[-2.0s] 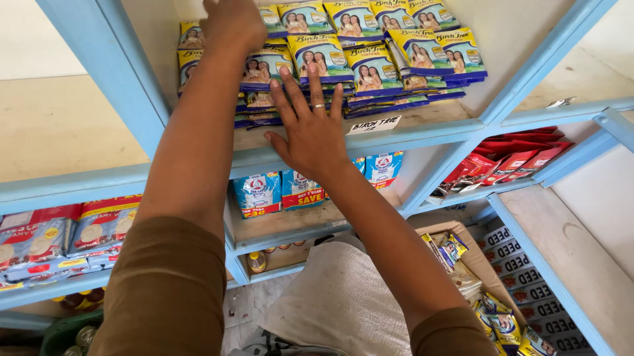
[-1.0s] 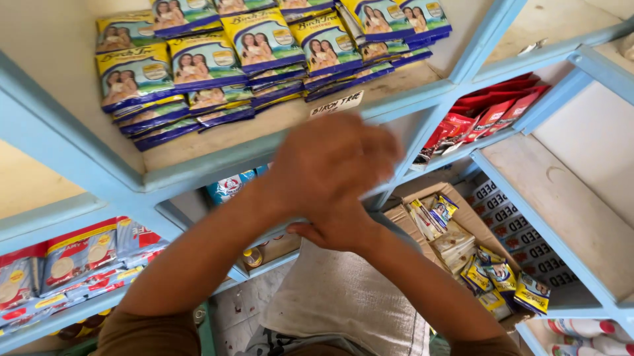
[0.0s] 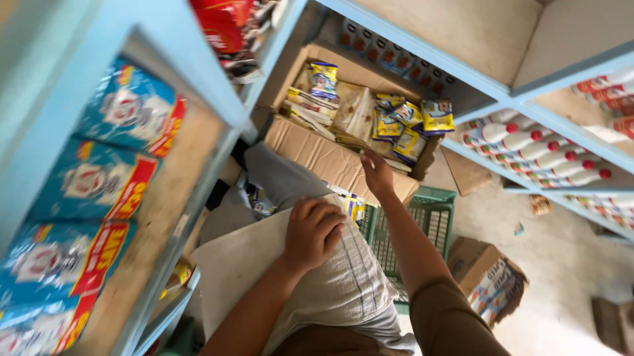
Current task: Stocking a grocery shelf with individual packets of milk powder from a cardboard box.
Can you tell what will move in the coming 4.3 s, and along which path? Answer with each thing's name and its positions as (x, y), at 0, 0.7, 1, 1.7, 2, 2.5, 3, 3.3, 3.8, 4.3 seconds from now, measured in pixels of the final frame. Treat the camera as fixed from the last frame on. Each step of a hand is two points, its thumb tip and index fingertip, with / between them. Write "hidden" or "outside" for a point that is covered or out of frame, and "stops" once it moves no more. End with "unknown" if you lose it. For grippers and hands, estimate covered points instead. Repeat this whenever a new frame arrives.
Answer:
yellow Birch Tree milk powder packet: (437, 116) (437, 116) (433, 100) (356, 139) (306, 210) (234, 286) (237, 337) outside outside (189, 322)
left hand: (342, 228)/(343, 219) (338, 204)/(341, 195) (335, 211)/(338, 201) (326, 206)/(317, 186) (282, 235)/(270, 222) (226, 324)/(204, 315) outside outside outside outside
right hand: (364, 156)/(367, 149) (431, 102)/(420, 108) (434, 105)/(427, 105) (370, 166)/(377, 164) (318, 235)/(335, 191) (248, 308)/(231, 279) outside outside outside (189, 343)/(189, 340)

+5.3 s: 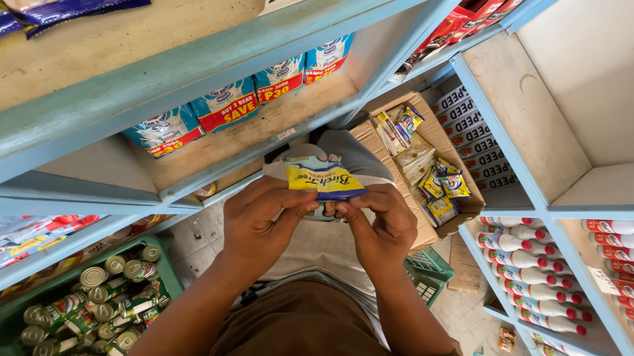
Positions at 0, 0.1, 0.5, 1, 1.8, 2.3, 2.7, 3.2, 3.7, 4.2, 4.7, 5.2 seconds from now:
yellow Birch Tree milk powder packet: (324, 187) (324, 186) (320, 189) (314, 205) (321, 218) (338, 188) (272, 133) (276, 137) outside hidden outside outside
left hand: (312, 204)/(311, 192) (310, 207)/(310, 192) (314, 214)/(312, 198) (313, 214)/(310, 197) (312, 221)/(300, 213) (316, 232)/(301, 183) (251, 191)/(217, 146) (193, 217)/outside (128, 89)/(70, 25) (99, 66)/(18, 25) (89, 67)/(57, 42) (86, 69)/(61, 51)
right hand: (345, 204)/(368, 199) (342, 203)/(352, 197) (330, 207)/(344, 192) (329, 213)/(337, 208) (333, 221)/(338, 211) (345, 201)/(351, 173) (289, 186)/(326, 134) (339, 131)/(334, 75) (225, 66)/outside outside outside outside

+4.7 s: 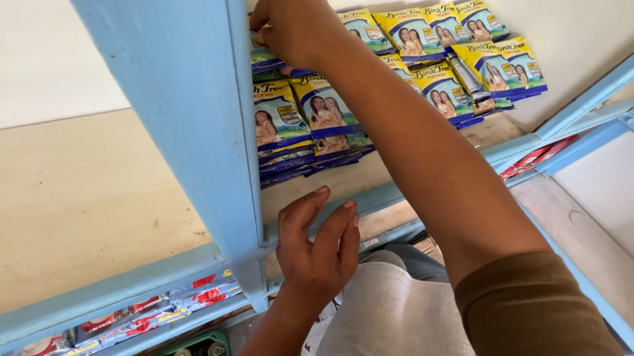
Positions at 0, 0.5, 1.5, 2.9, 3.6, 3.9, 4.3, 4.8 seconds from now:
yellow Birch Tree milk powder packet: (263, 53) (267, 55) (274, 60) stops
yellow Birch Tree milk powder packet: (528, 301) (528, 301) (528, 301) (528, 301) (515, 305) (518, 312) (540, 306) (557, 342)
left hand: (350, 215)/(349, 205) (350, 217)/(348, 209) (349, 217)/(354, 210) (534, 322)/(533, 317) (532, 326)/(532, 320) (535, 327)/(534, 321) (536, 321)/(533, 315) (543, 331)/(542, 321)
right hand: (256, 34)/(253, 26) (239, 73)/(230, 50) unknown

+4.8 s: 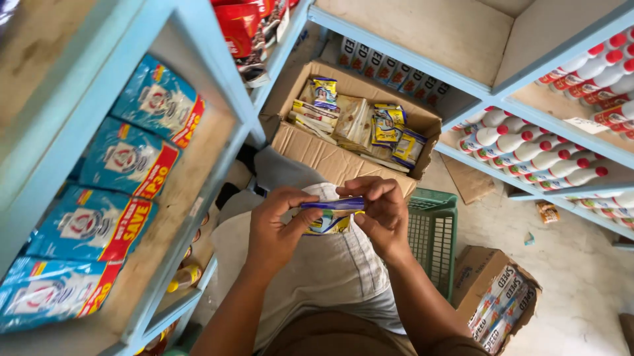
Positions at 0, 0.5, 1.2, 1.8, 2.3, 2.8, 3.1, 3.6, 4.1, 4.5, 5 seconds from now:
yellow Birch Tree milk powder packet: (330, 216) (280, 269) (243, 317) (205, 256) (183, 276) (215, 330) (213, 321) (58, 337) outside outside outside
left hand: (319, 211)/(314, 200) (274, 260)/(267, 249) (231, 300)/(226, 293) (187, 292)/(162, 266) (182, 322)/(137, 313) outside/(149, 327) outside/(149, 326) outside outside outside outside
right hand: (350, 212)/(365, 201) (297, 241)/(300, 235) (257, 281)/(258, 273) (246, 251)/(239, 212) (214, 255)/(221, 206) (246, 312)/(236, 285) (259, 297)/(254, 270) (120, 349)/(108, 298) outside outside outside

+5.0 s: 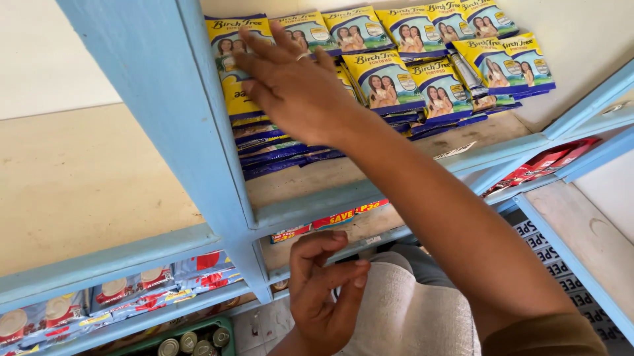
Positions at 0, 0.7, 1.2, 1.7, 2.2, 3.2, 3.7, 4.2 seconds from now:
yellow Birch Tree milk powder packet: (243, 91) (226, 96) stops
yellow Birch Tree milk powder packet: (511, 315) (511, 315) (511, 315) (511, 315) (510, 309) (539, 306) (531, 308) (508, 323)
left hand: (362, 270)/(361, 264) (439, 285)/(446, 277) (499, 333)/(511, 331) (479, 349)/(479, 342) outside/(490, 351) (533, 325)/(520, 311) (534, 314)/(527, 292) (486, 308)/(490, 293)
right hand: (250, 86)/(237, 49) (371, 101)/(355, 33) (610, 261)/(601, 245) (490, 313)/(494, 310) (482, 319)/(486, 309) (552, 329)/(557, 328) (561, 333)/(569, 333) (519, 348)/(533, 354)

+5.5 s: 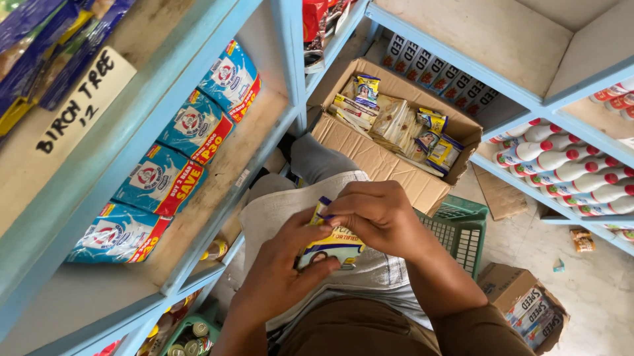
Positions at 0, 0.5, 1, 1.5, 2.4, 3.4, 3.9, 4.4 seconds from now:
yellow Birch Tree milk powder packet: (330, 240) (281, 210) outside outside outside outside outside outside
left hand: (330, 264)/(315, 224) (283, 237)/(263, 204) (93, 330)/outside outside outside outside outside outside
right hand: (337, 213)/(339, 207) (310, 247)/(326, 205) (160, 293)/(98, 264) outside outside outside unknown

